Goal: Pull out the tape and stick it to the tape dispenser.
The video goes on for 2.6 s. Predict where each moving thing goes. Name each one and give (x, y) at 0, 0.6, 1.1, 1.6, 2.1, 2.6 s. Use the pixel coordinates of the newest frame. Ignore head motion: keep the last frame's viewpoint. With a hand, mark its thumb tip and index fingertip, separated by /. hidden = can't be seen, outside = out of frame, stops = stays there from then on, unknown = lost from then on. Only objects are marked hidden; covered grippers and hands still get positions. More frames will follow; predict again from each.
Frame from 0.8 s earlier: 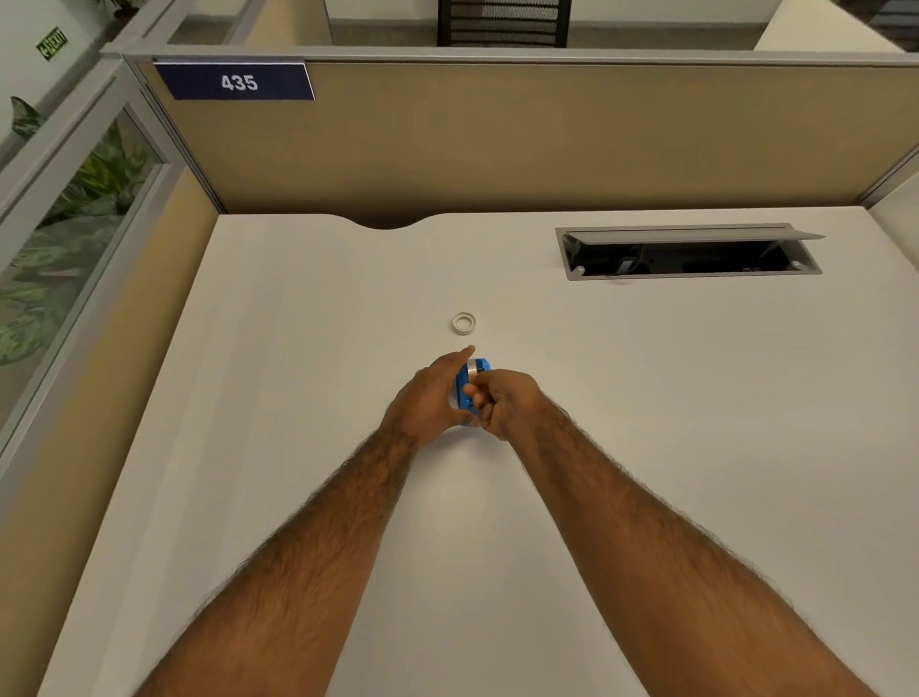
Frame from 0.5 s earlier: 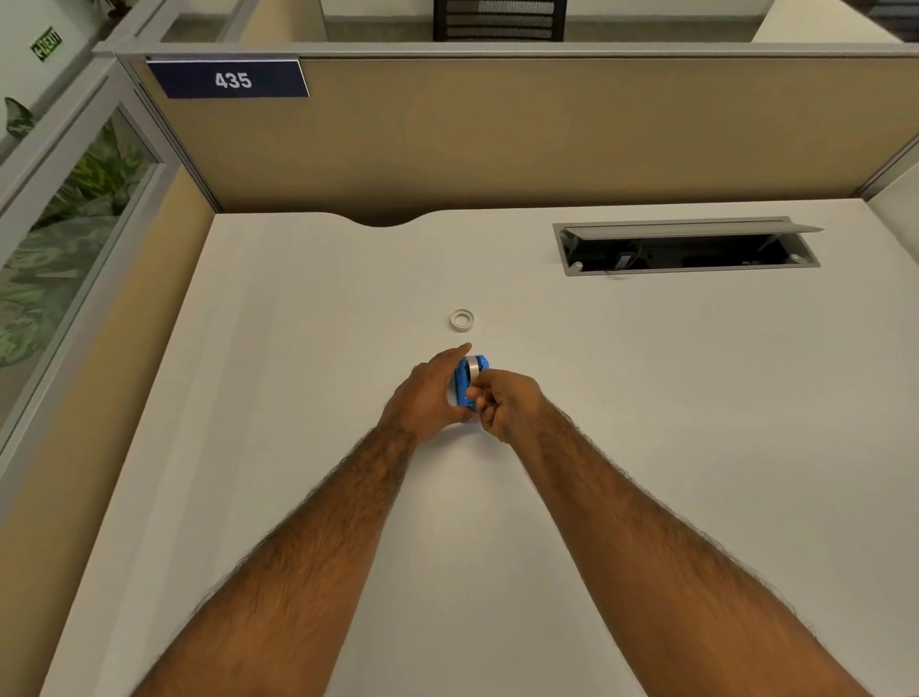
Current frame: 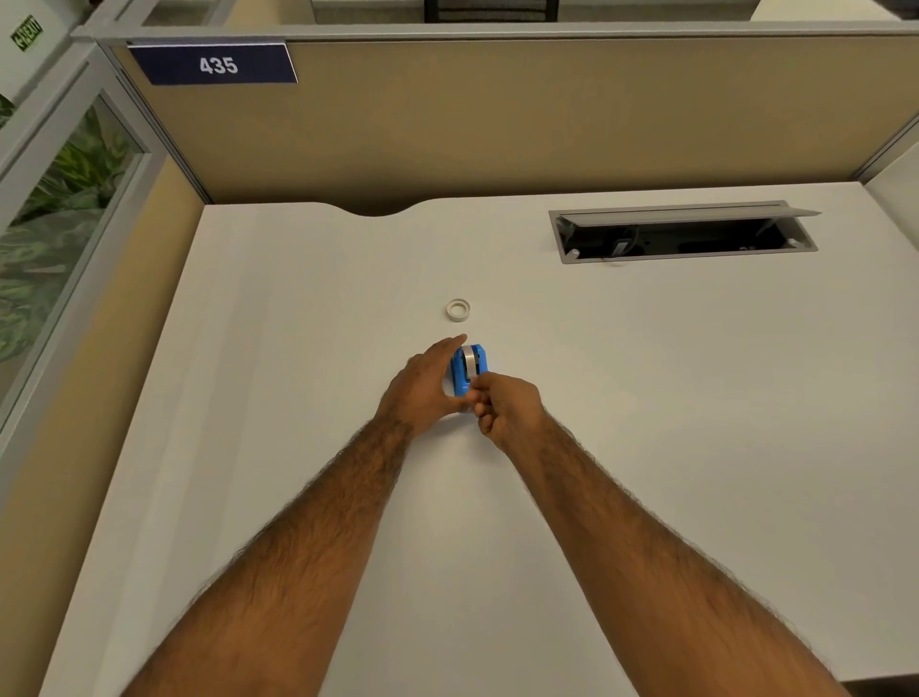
left hand: (479, 401)/(459, 339) (476, 404)/(458, 341) (478, 406)/(457, 341) (468, 411)/(457, 340) (442, 403)/(440, 348) (427, 389)/(435, 354)
right hand: (476, 390)/(470, 390) (478, 404)/(470, 404) (481, 404)/(471, 409) (477, 406)/(470, 414) (482, 420)/(474, 421) (473, 388)/(468, 412)

